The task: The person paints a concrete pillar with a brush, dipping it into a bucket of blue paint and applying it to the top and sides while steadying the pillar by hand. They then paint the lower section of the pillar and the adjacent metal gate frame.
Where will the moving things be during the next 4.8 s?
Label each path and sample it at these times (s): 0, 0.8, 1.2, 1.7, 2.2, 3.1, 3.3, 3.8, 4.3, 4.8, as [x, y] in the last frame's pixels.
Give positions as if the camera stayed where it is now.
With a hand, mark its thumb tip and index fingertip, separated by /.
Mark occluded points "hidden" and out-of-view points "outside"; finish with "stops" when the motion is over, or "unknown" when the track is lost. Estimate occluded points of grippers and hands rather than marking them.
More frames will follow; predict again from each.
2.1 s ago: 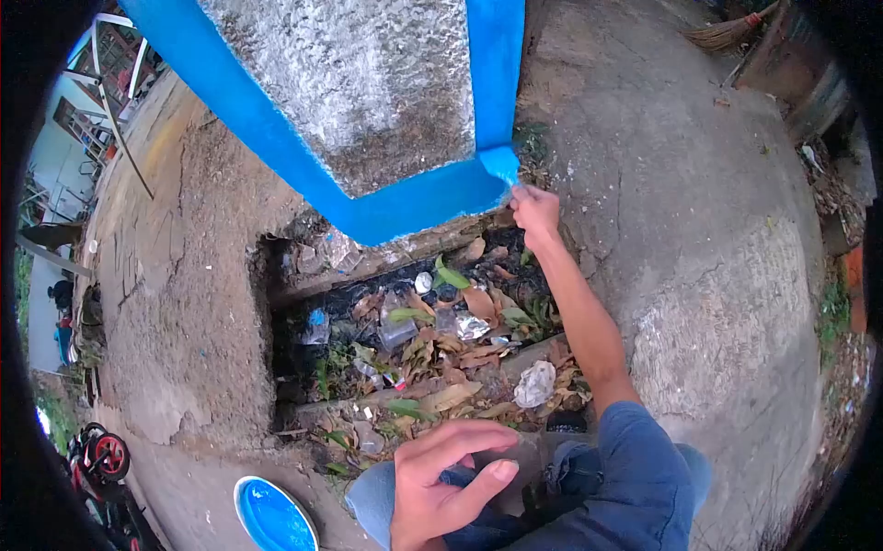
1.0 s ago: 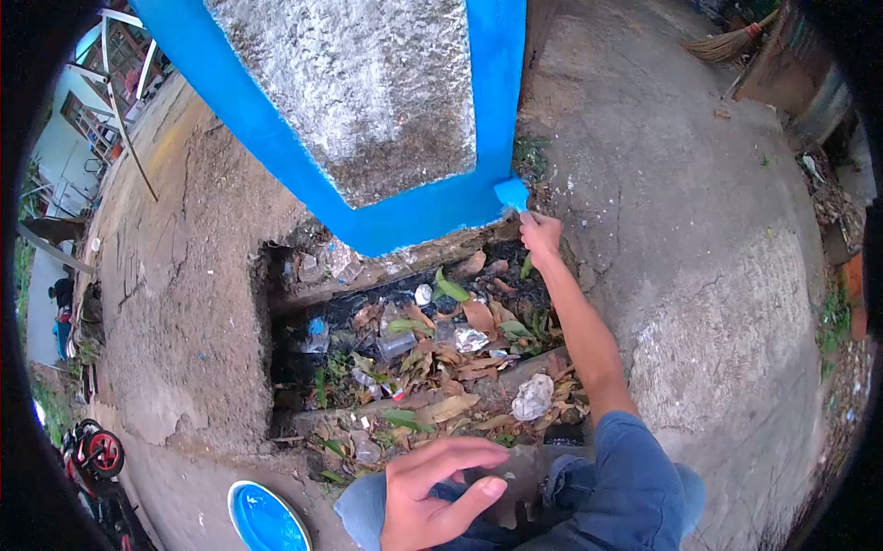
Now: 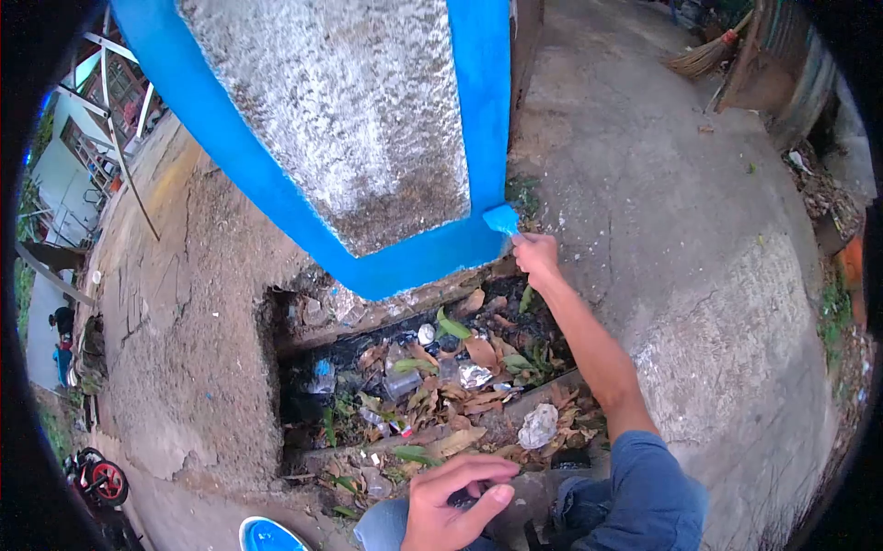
blue paintbrush: [508, 226] [501, 194] [500, 226] outside [509, 191] outside outside [509, 224] [507, 118] hidden
left hand: [510, 490]/[507, 467] [479, 496]/[486, 484] [462, 482]/[475, 470] unknown
right hand: [515, 237]/[514, 246] [504, 213]/[503, 210] [502, 239]/[499, 251] outside [516, 211]/[523, 208] outside outside [511, 242]/[515, 243] [519, 134]/[516, 144] unknown

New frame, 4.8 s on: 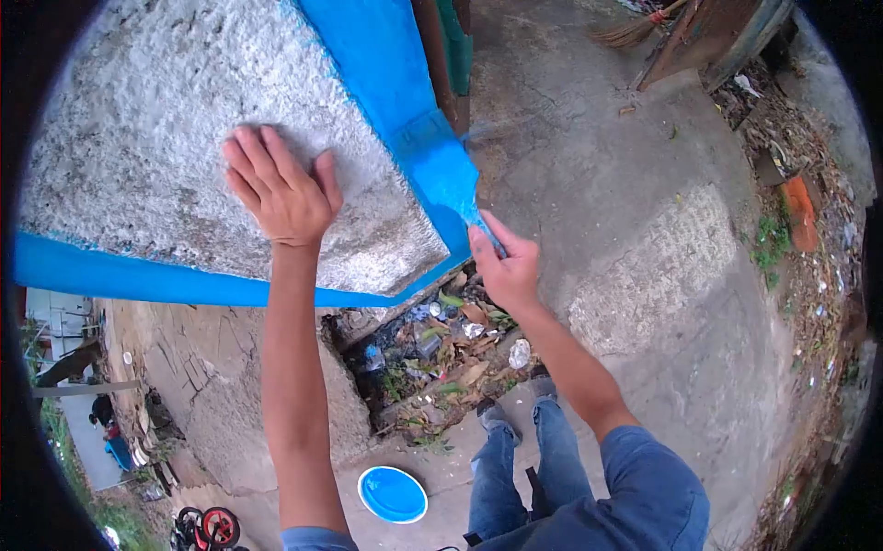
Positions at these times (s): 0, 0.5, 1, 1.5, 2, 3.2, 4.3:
blue paintbrush: [454, 186] [473, 263] [469, 211] [471, 248] [473, 235] [472, 226] [475, 258]
left hand: [318, 152]/[257, 130] [334, 146]/[271, 120] [335, 144]/[267, 121] [339, 146]/[287, 120] [335, 144]/[276, 121] [329, 151]/[260, 131] [333, 157]/[275, 138]
right hand: [473, 233]/[471, 216] [476, 272]/[479, 269] [485, 239]/[484, 232] [478, 264]/[479, 257] [481, 252]/[481, 250] [488, 244]/[485, 245] [480, 273]/[485, 282]

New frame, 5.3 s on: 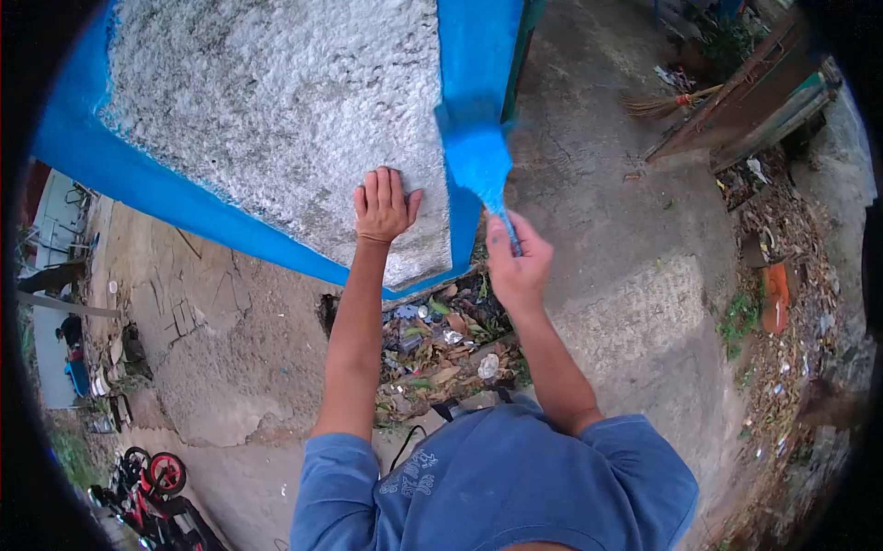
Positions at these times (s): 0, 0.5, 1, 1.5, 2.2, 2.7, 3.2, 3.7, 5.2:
blue paintbrush: [484, 172] [472, 264] [479, 216] [522, 101] [474, 258] [497, 167] [515, 86] [488, 242] [529, 138]
left hand: [419, 193]/[390, 170] [419, 193]/[391, 171] [418, 192]/[392, 170] [419, 192]/[391, 170] [419, 189]/[391, 167] [418, 192]/[391, 168] [418, 192]/[392, 168] [419, 193]/[392, 169] [405, 180]/[364, 161]
right hand: [495, 223]/[489, 215] [475, 278]/[477, 287] [487, 235]/[481, 240] [545, 167]/[526, 157] [482, 271]/[482, 279] [514, 199]/[505, 203] [532, 150]/[515, 143] [496, 264]/[491, 269] [578, 162]/[584, 143]

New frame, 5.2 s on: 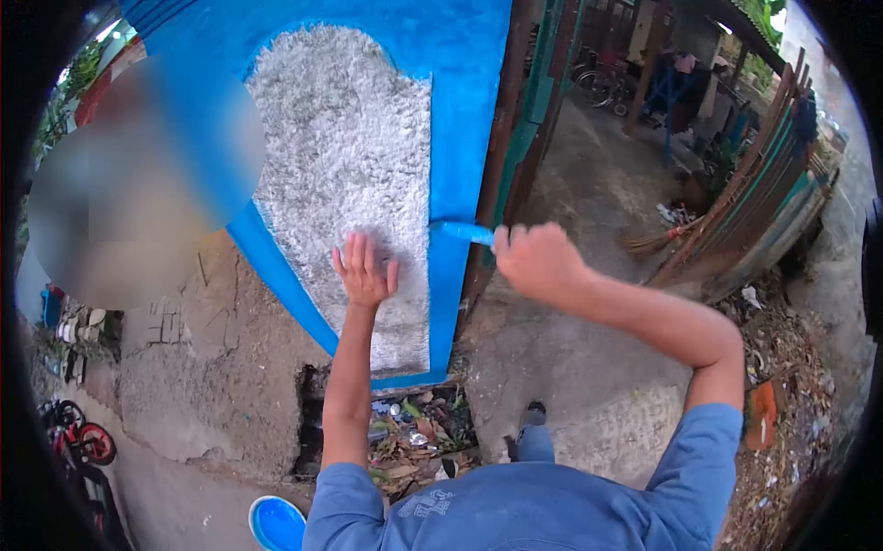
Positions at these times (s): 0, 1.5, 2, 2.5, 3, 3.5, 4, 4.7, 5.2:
blue paintbrush: [475, 234] [516, 58] [470, 211] [459, 207] [490, 56] [451, 249] [457, 112] [437, 340] [341, 505]
left hand: [395, 258]/[369, 234] [380, 224]/[346, 198] unknown
right hand: [508, 255]/[514, 242] [571, 101]/[556, 55] [504, 272]/[492, 233] [495, 240]/[497, 240] [541, 114]/[549, 77] [487, 298]/[477, 268] [519, 137]/[516, 125] [467, 359]/[467, 342] [344, 500]/[349, 493]

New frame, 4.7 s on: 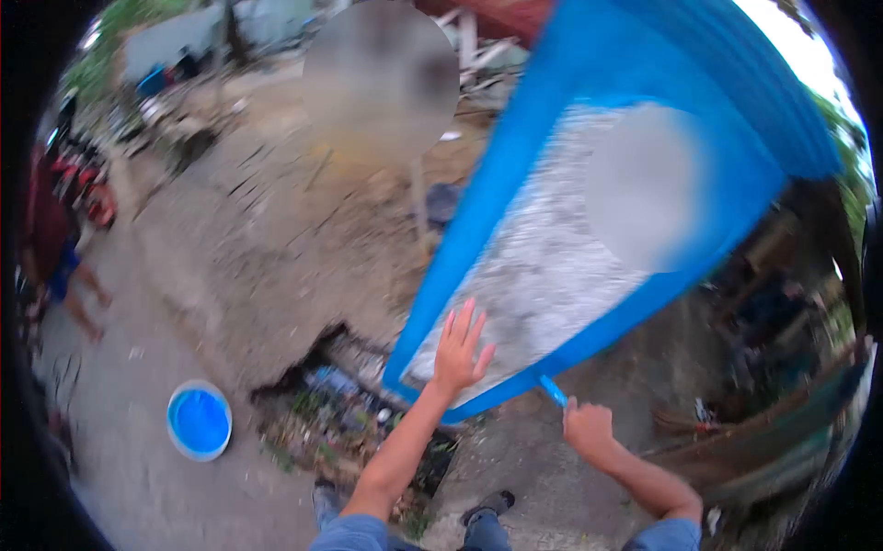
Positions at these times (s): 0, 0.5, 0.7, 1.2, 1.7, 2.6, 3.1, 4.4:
blue paintbrush: [555, 393] [297, 460] [242, 432] [211, 424] [207, 417] [265, 360] [568, 352] [676, 334]
left hand: [491, 345]/[482, 317] [255, 486]/[267, 487] [262, 486]/[272, 485] [267, 467]/[272, 467] [272, 465]/[278, 465] [302, 480]/[311, 487] [365, 383]/[369, 393] [610, 298]/[599, 216]
right hand: [569, 421]/[576, 408] [306, 460]/[315, 458] [249, 432]/[255, 428] [215, 422]/[216, 417] [211, 414]/[218, 412] [279, 371]/[279, 384] [581, 398]/[570, 405] [681, 376]/[685, 371]

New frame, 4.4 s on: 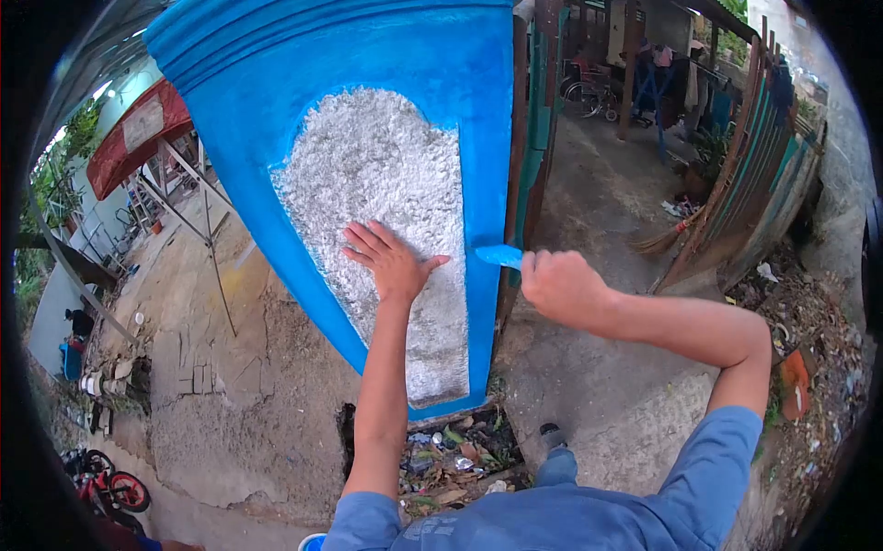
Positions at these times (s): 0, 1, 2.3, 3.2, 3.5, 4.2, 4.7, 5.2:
blue paintbrush: [506, 256] [500, 258] [496, 268] [513, 43] [508, 198] [526, 52] [507, 187] [492, 109]
right hand: [544, 285]/[545, 277] [536, 296]/[527, 274] [529, 306]/[523, 281] [559, 79]/[566, 78] [547, 248]/[542, 222] [574, 82]/[582, 81] [551, 232]/[548, 210] [544, 123]/[545, 120]

